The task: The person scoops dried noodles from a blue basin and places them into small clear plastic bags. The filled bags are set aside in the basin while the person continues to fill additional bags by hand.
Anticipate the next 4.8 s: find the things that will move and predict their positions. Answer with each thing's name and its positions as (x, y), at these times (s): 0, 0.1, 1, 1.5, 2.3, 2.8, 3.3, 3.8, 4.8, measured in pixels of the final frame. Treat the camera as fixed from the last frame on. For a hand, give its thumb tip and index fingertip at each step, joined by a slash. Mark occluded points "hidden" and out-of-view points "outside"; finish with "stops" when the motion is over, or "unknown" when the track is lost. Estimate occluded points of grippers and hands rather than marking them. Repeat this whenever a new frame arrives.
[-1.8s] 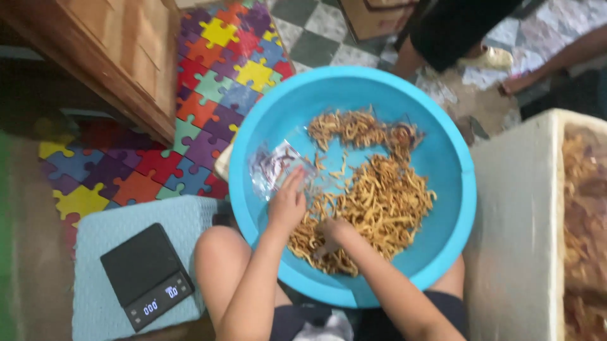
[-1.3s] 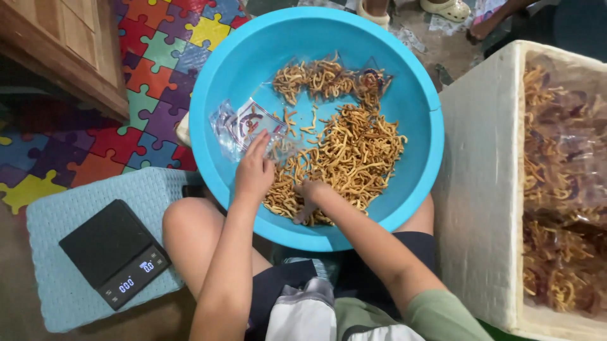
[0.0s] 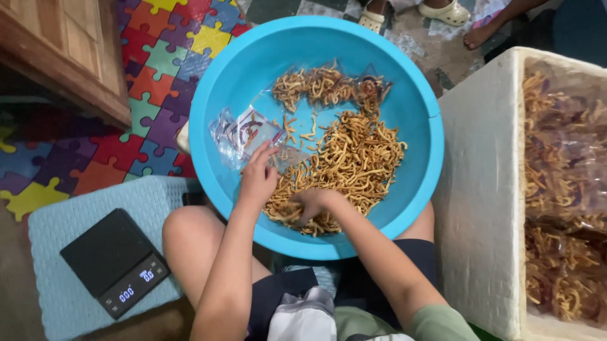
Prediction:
small clear printed plastic bag: (287, 157) (284, 155) (298, 183) (293, 182) (295, 176) (271, 154) (272, 155) (265, 144) (294, 178)
handful of dried noodles: (296, 207) (302, 202) (315, 150) (299, 176) hidden hidden hidden hidden hidden
left hand: (271, 171)/(279, 150) (267, 170)/(274, 147) (296, 194)/(296, 165) (298, 188)/(292, 175) (290, 184)/(291, 152) (274, 168)/(255, 141) (271, 168)/(258, 137) (263, 159)/(253, 129) (303, 189)/(298, 158)
right hand: (299, 225)/(292, 205) (303, 218)/(294, 196) (297, 161)/(311, 137) (295, 190)/(290, 168) (326, 167)/(328, 154) (265, 198)/(273, 175) (280, 228)/(266, 203) (282, 214)/(272, 203) (299, 186)/(296, 177)

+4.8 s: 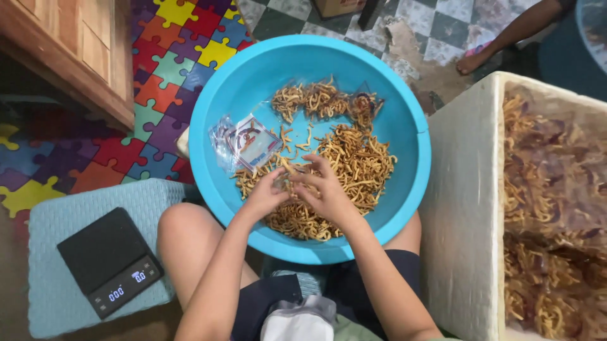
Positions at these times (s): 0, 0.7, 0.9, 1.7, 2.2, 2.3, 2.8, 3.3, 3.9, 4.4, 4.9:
small clear printed plastic bag: (288, 183) (290, 195) (304, 164) (269, 158) (254, 140) (252, 141) (269, 148) (273, 156) (282, 165) (274, 156) (277, 158)
left hand: (297, 194)/(294, 166) (275, 176)/(284, 158) (252, 156)/(250, 157) (254, 161)/(263, 150) (235, 147)/(243, 142) (237, 144)/(243, 139) (254, 152)/(260, 143) (264, 163)/(267, 149) (281, 172)/(283, 152) (265, 163)/(269, 150) (258, 164)/(267, 150)
right hand: (293, 191)/(290, 182) (303, 193)/(306, 194) (319, 162)/(319, 171) (315, 122)/(309, 124) (242, 195)/(256, 197) (238, 205)/(258, 206) (268, 198)/(277, 198) (323, 162)/(321, 157) (305, 155)/(300, 145) (303, 142)/(304, 115) (329, 121)/(331, 111)

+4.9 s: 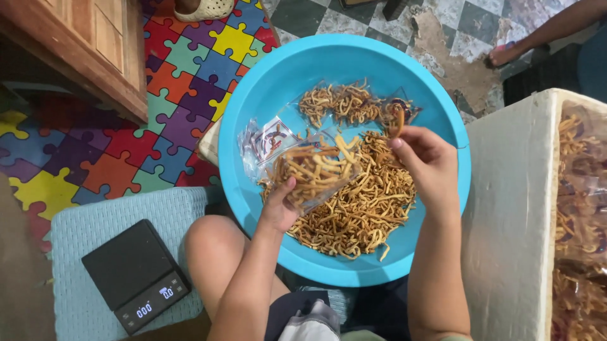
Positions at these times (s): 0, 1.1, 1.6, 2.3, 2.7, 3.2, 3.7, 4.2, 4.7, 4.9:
small clear printed plastic bag: (313, 170) (307, 168) (325, 118) (301, 102) stops
small clear printed plastic bag: hidden (282, 137) (282, 137) (277, 147) (282, 146) (343, 192) (323, 216) (336, 207) (326, 182) (319, 173)
left hand: (295, 178)/(302, 161) (302, 161)/(293, 158) (276, 158)/(264, 151) (274, 157)/(264, 150) (282, 171)/(283, 162) (315, 192)/(314, 187) (315, 190)/(319, 208) (320, 204)/(334, 191) (311, 199)/(327, 170) (302, 188)/(311, 156)
right hand: (386, 144)/(388, 132) (326, 171)/(328, 179) (336, 112)/(338, 119) (294, 153)/(300, 154) (301, 153)/(309, 163) (360, 171)/(367, 177) (311, 207)/(320, 202) (336, 195)/(335, 189) (336, 219)/(318, 207) (382, 141)/(376, 141)

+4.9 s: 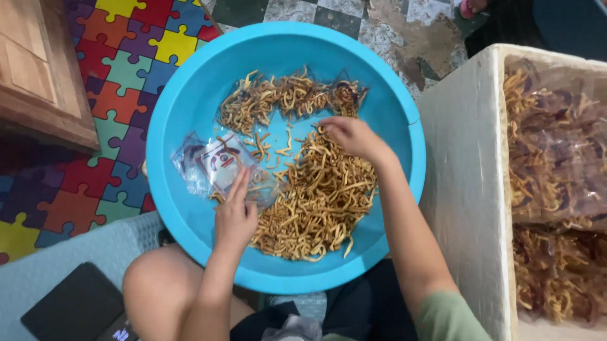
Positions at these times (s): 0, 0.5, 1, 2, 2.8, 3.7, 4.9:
small clear printed plastic bag: (260, 188) (264, 179) (261, 183) (237, 174) (269, 206) (269, 215) (279, 214)
handful of dried noodles: hidden (308, 157) (296, 172) (273, 201) (312, 168) (282, 194) (284, 200)
left hand: (247, 205)/(250, 169) (247, 196)/(251, 163) (248, 198)/(252, 165) (226, 193)/(224, 158) (265, 219)/(267, 186) (274, 226)/(269, 189) (270, 221)/(270, 189)
right hand: (327, 139)/(322, 139) (308, 176)/(315, 152) (301, 195)/(311, 165) (286, 213)/(274, 193) (300, 176)/(302, 159) (273, 204)/(279, 181) (283, 207)/(289, 166)

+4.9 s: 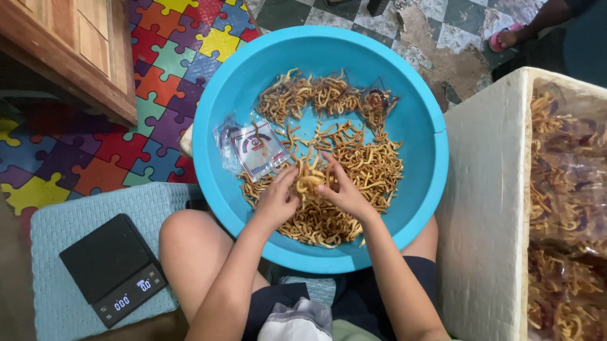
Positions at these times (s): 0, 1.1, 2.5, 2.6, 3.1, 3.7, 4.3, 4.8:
small clear printed plastic bag: (308, 188) (295, 195) (285, 168) (293, 168) (289, 177) (292, 169) (331, 75) (326, 69)
left hand: (295, 198)/(298, 169) (291, 201)/(301, 174) (280, 184)/(280, 152) (287, 191)/(287, 156) (286, 192)/(291, 158) (282, 183)/(290, 154) (269, 157)/(258, 135) (268, 153)/(256, 132)
right hand: (311, 184)/(320, 150) (295, 194)/(289, 190) (322, 164)/(325, 154) (313, 163)/(316, 152) (292, 182)/(286, 174) (298, 185)/(303, 183) (345, 72)/(348, 79) (334, 57)/(336, 52)

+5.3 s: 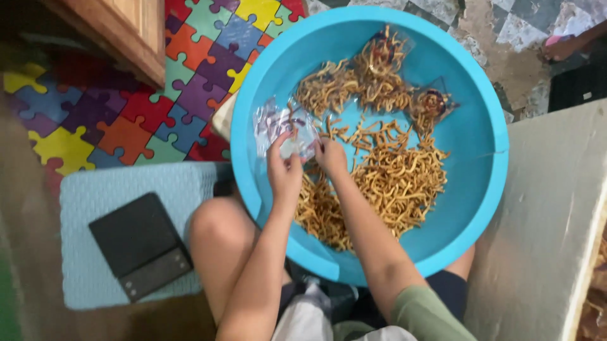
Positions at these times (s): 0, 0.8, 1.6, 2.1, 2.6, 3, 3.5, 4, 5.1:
small clear printed plastic bag: (299, 139) (321, 181) (326, 167) (355, 134) (361, 122) (367, 191) (319, 212) (314, 187) (325, 179)
left hand: (293, 154)/(288, 130) (320, 164)/(312, 164) (308, 141)/(314, 141) (346, 145)/(344, 142) (349, 153)/(344, 151) (357, 188)/(357, 178) (326, 188)/(330, 195) (328, 212)/(349, 186) (313, 178)/(325, 142)
right hand: (313, 141)/(318, 147) (323, 225)/(326, 190) (332, 162)/(330, 156) (355, 117)/(330, 113) (368, 110)/(365, 102) (364, 157)/(366, 162) (328, 204)/(329, 213) (338, 214)/(335, 212) (404, 171)/(403, 177)

